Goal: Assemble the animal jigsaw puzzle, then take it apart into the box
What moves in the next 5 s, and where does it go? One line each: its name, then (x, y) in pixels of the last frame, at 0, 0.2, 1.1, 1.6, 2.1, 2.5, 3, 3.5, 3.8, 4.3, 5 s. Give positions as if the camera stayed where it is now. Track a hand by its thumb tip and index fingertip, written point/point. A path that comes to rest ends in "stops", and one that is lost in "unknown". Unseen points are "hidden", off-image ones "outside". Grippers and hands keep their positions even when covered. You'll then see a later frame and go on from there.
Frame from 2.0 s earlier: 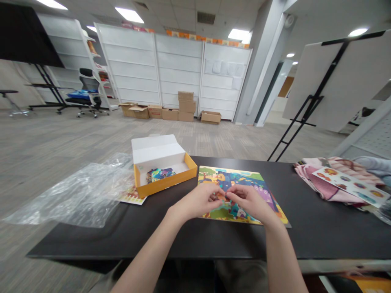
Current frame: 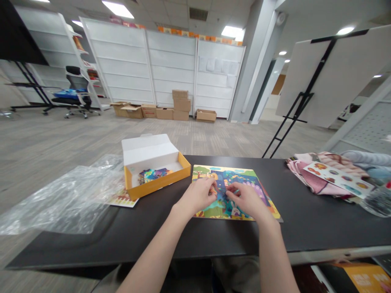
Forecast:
blue and purple animal jigsaw puzzle: (236, 192) (236, 192) (236, 192) (237, 191) (236, 190) (236, 190) (236, 190) (235, 190) (235, 189) (236, 189) (237, 184)
teal rabbit jigsaw piece: hidden hidden (234, 208) (234, 209) (225, 205) (221, 202) (193, 172) hidden hidden hidden hidden
teal jigsaw piece cluster: hidden hidden hidden hidden (243, 210) (241, 210) (236, 209) (235, 209) (233, 209) (231, 209) (223, 201)
left hand: (212, 193)/(216, 190) (210, 193)/(216, 190) (212, 192)/(211, 191) (234, 224)/(229, 208) (223, 211)/(226, 203) (222, 207)/(224, 200) (195, 175)/(192, 172) (195, 181)/(196, 178) (223, 216)/(223, 204) (221, 215)/(221, 206) (215, 201)/(214, 197)
right hand: (228, 192)/(226, 193) (227, 192)/(226, 193) (231, 191)/(230, 193) (237, 192)/(236, 193) (235, 193)/(235, 193) (235, 193)/(234, 193) (234, 193)/(233, 194) (233, 193)/(232, 194) (234, 193)/(233, 194) (234, 194)/(234, 194) (230, 201)/(227, 197)

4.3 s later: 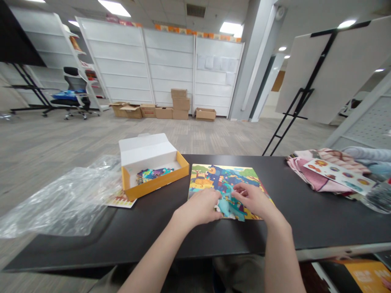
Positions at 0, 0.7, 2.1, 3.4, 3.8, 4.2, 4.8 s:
teal jigsaw piece cluster: (230, 208) (222, 200) (154, 173) stops
dark blue jigsaw pieces: hidden hidden hidden (220, 192) (221, 193) (208, 189) (208, 191)
left hand: (220, 215)/(220, 205) (213, 200)/(212, 196) (164, 166)/(168, 161) (214, 189)/(213, 188) (216, 189)/(213, 183) (205, 188)/(207, 183) (210, 183)/(211, 188)
right hand: (233, 192)/(233, 193) (229, 200)/(226, 195) (233, 190)/(234, 189) (226, 199)/(226, 191) (225, 200)/(224, 192) (226, 200)/(225, 193) (212, 191)/(209, 190)

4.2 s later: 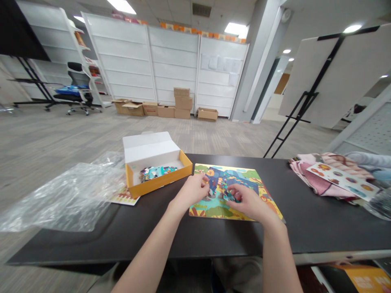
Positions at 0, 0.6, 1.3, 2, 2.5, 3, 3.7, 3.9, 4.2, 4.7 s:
blue and purple animal jigsaw puzzle: (238, 186) (239, 186) (239, 186) (239, 186) (239, 186) (243, 189) (242, 191) (242, 191) (239, 199) (241, 200)
dark blue jigsaw pieces: (211, 190) (211, 191) (146, 163) hidden hidden hidden hidden hidden hidden hidden
blue patterned jigsaw pieces: hidden hidden hidden hidden (211, 191) (209, 195) (205, 197) (205, 197) (203, 197) (157, 169)
left hand: (208, 188)/(210, 183) (213, 183)/(215, 188) (147, 162)/(148, 159) (205, 181)/(208, 176) (213, 194)/(211, 186) (206, 204)/(209, 196) (203, 208)/(207, 189) (204, 207)/(206, 193) (200, 202)/(202, 194) (160, 167)/(157, 164)
right hand: (229, 201)/(228, 194) (215, 192)/(213, 190) (228, 191)/(228, 191) (227, 194)/(228, 194) (229, 196)/(229, 199) (222, 194)/(223, 183) (212, 203)/(210, 196) (221, 194)/(220, 191) (234, 188)/(233, 189) (235, 190)/(235, 190)

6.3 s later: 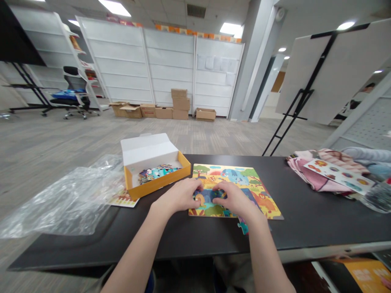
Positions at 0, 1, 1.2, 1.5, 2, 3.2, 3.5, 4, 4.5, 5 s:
blue and purple animal jigsaw puzzle: (234, 205) (238, 212) (238, 213) (235, 214) (235, 214) (239, 212) (239, 210) (221, 210) (216, 210) (216, 209)
blue and orange lion jigsaw piece: (202, 198) (210, 199) (211, 199) (207, 197) (198, 180) hidden hidden hidden hidden hidden
navy jigsaw piece cluster: hidden hidden hidden hidden hidden (223, 197) (222, 194) (205, 187) (184, 169) (174, 168)
left hand: (197, 201)/(201, 194) (209, 203)/(210, 192) (208, 201)/(211, 191) (205, 200)/(208, 190) (197, 186)/(197, 176) (219, 203)/(218, 191) (218, 199)/(222, 190) (203, 182)/(204, 180) (180, 170)/(182, 167) (176, 174)/(179, 170)
right hand: (215, 200)/(213, 193) (228, 193)/(223, 187) (228, 196)/(222, 192) (225, 196)/(221, 191) (223, 201)/(220, 191) (239, 199)/(234, 188) (237, 198)/(233, 188) (219, 196)/(219, 186) (211, 196)/(210, 184) (215, 194)/(214, 186)

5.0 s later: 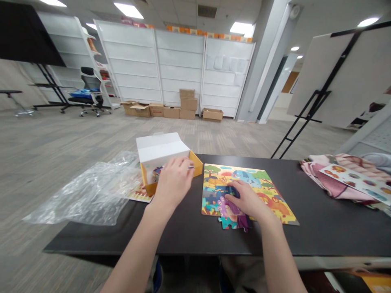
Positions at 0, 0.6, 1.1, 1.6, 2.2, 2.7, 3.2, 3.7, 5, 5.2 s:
blue and teal jigsaw piece: (210, 198) (207, 193) (158, 171) hidden hidden hidden hidden hidden hidden hidden
navy and purple jigsaw pieces: hidden hidden hidden (226, 192) (230, 190) (229, 185) (223, 180) (224, 179) (217, 177) (222, 179)
left hand: (192, 173)/(194, 169) (204, 198)/(207, 190) (158, 172)/(156, 170) (219, 202)/(218, 189) (222, 195)/(224, 185) (222, 189)/(223, 184) (223, 185)/(219, 181) (226, 184)/(223, 180) (216, 178)/(212, 176) (225, 179)/(221, 178)
right hand: (227, 194)/(226, 187) (227, 195)/(226, 188) (228, 194)/(228, 186) (228, 196)/(230, 187) (230, 193)/(231, 188) (231, 191)/(230, 183) (228, 183)/(228, 180) (225, 183)/(223, 178) (228, 180)/(227, 180) (226, 178)/(228, 176)

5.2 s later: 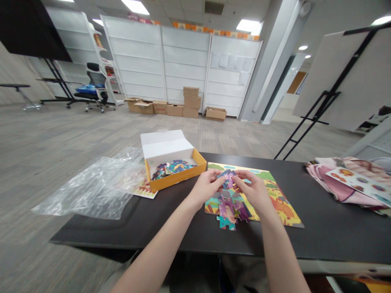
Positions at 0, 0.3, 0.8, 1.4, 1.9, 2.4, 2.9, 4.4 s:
blue and purple animal jigsaw puzzle: (230, 211) (230, 211) (230, 209) (228, 207) (228, 204) (229, 189) (227, 187) (166, 170)
navy and purple jigsaw pieces: (227, 178) (213, 170) (174, 167) stops
left hand: (230, 178)/(225, 177) (214, 170)/(213, 168) (168, 165)/(168, 163) (228, 221)/(222, 201) (232, 212)/(226, 196) (228, 205)/(225, 187) (229, 183)/(222, 178) (151, 170)/(150, 175)
right hand: (231, 177)/(232, 176) (232, 192)/(233, 183) (240, 212)/(242, 206) (231, 201)/(232, 198) (229, 199)/(230, 195) (234, 181)/(239, 178) (230, 183)/(230, 177) (237, 178)/(235, 178)

